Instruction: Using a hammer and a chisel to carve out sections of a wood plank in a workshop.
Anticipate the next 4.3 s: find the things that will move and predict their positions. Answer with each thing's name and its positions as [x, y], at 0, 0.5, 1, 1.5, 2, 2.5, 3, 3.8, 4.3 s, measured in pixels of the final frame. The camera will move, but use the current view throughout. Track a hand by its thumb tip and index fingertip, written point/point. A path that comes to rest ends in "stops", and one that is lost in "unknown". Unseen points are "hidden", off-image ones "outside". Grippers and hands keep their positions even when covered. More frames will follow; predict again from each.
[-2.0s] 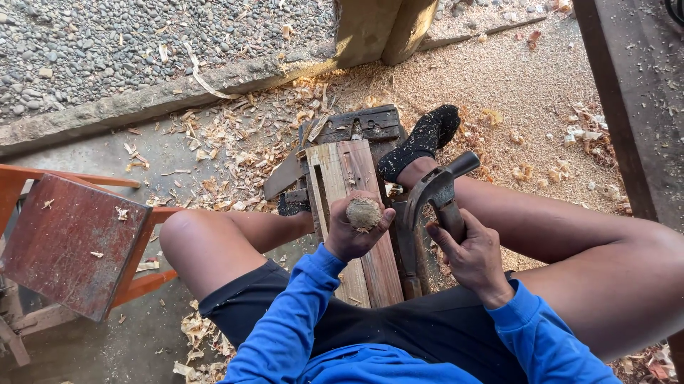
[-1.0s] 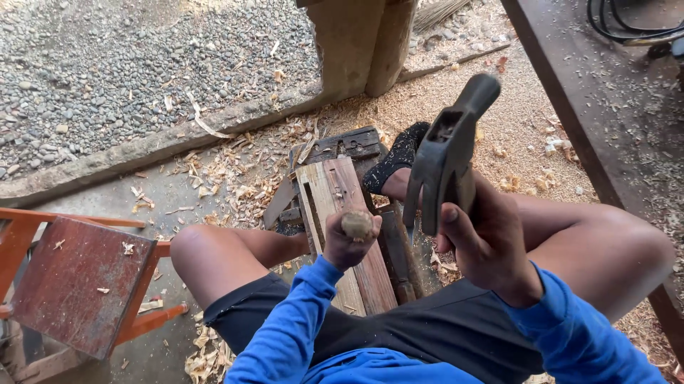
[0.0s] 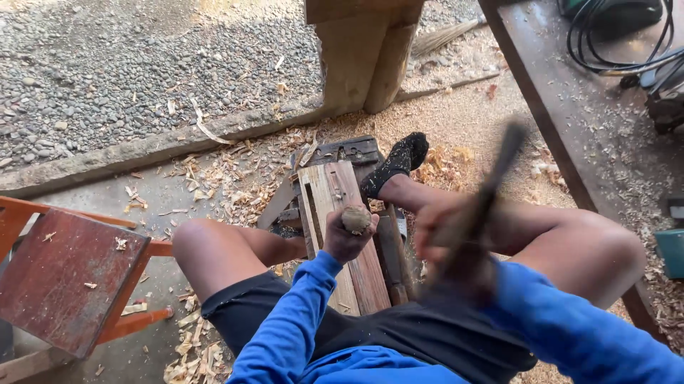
claw hammer: [476, 219] [379, 213] [452, 209] [437, 207] [434, 201] [439, 198] [441, 200] [460, 189] [447, 188]
wooden-handled chisel: [354, 222] [348, 205] [298, 120] [355, 121] [354, 141] [355, 151] stops
wide wooden-handled chisel: [393, 273] [393, 273] [393, 273] [393, 273] [393, 273] [396, 254] [398, 262] [317, 167] [345, 228]
left hand: [375, 220]/[367, 218] [371, 209]/[364, 205] [324, 105]/[310, 101] [365, 112]/[341, 107] [358, 153]/[353, 124] [410, 304]/[413, 291] [416, 291]/[413, 291] [369, 194]/[356, 187] [413, 259]/[400, 249]
right hand: [381, 245]/[400, 232] [388, 234]/[392, 216] [440, 218]/[438, 228] [433, 216]/[434, 230] [429, 211]/[431, 227] [435, 206]/[429, 221] [438, 205]/[432, 222] [462, 191]/[448, 206] [449, 186]/[437, 205]

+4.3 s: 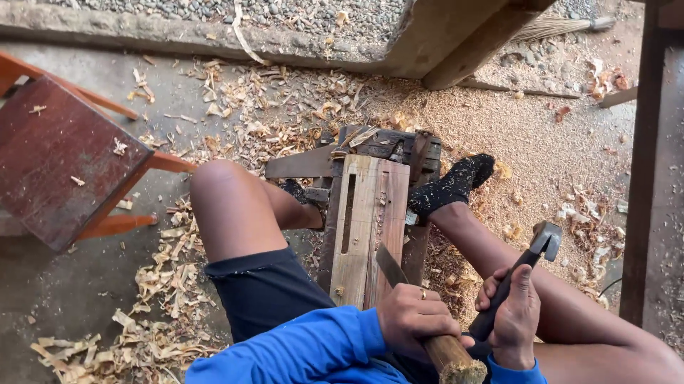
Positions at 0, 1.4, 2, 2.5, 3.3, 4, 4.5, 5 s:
claw hammer: [522, 267] [500, 264] [477, 286] [445, 273] [478, 270] [476, 269] [469, 268] [465, 266]
wide wooden-handled chisel: [419, 309] [405, 274] [390, 264] [391, 262] [331, 235] [427, 230] [429, 232] [433, 236]
left hand: [465, 352]/[454, 333] [441, 293]/[440, 270] [425, 274]/[421, 252] [424, 267]/[419, 247] [326, 223]/[326, 218] [448, 212]/[437, 206] [456, 217]/[443, 208] [456, 221]/[443, 215]
right hand: [529, 270]/[498, 276] [509, 264]/[487, 275] [441, 202]/[433, 201] [437, 293]/[451, 286] [473, 278]/[457, 289] [472, 277]/[455, 288] [466, 276]/[451, 288] [461, 275]/[448, 287]

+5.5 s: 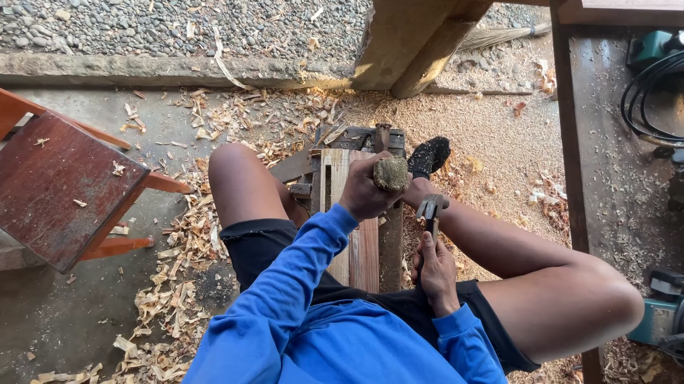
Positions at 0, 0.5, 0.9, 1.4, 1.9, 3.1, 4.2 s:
claw hammer: [431, 227] [429, 230] [443, 217] [407, 198] [401, 192] [439, 223] [440, 206]
wide wooden-handled chisel: [386, 179] [384, 178] [383, 176] [366, 185] [367, 187] [378, 141] [381, 147]
left hand: [411, 179]/[402, 172] [410, 180]/[399, 176] [405, 182]/[398, 174] [396, 184]/[391, 170] [396, 186]/[388, 165] [400, 145]/[395, 138] [401, 154]/[397, 138]
right hand: [429, 234]/[419, 250] [428, 236]/[419, 253] [445, 226]/[434, 237] [411, 215]/[419, 207] [402, 211]/[424, 207] [437, 230]/[429, 246] [442, 213]/[434, 227]

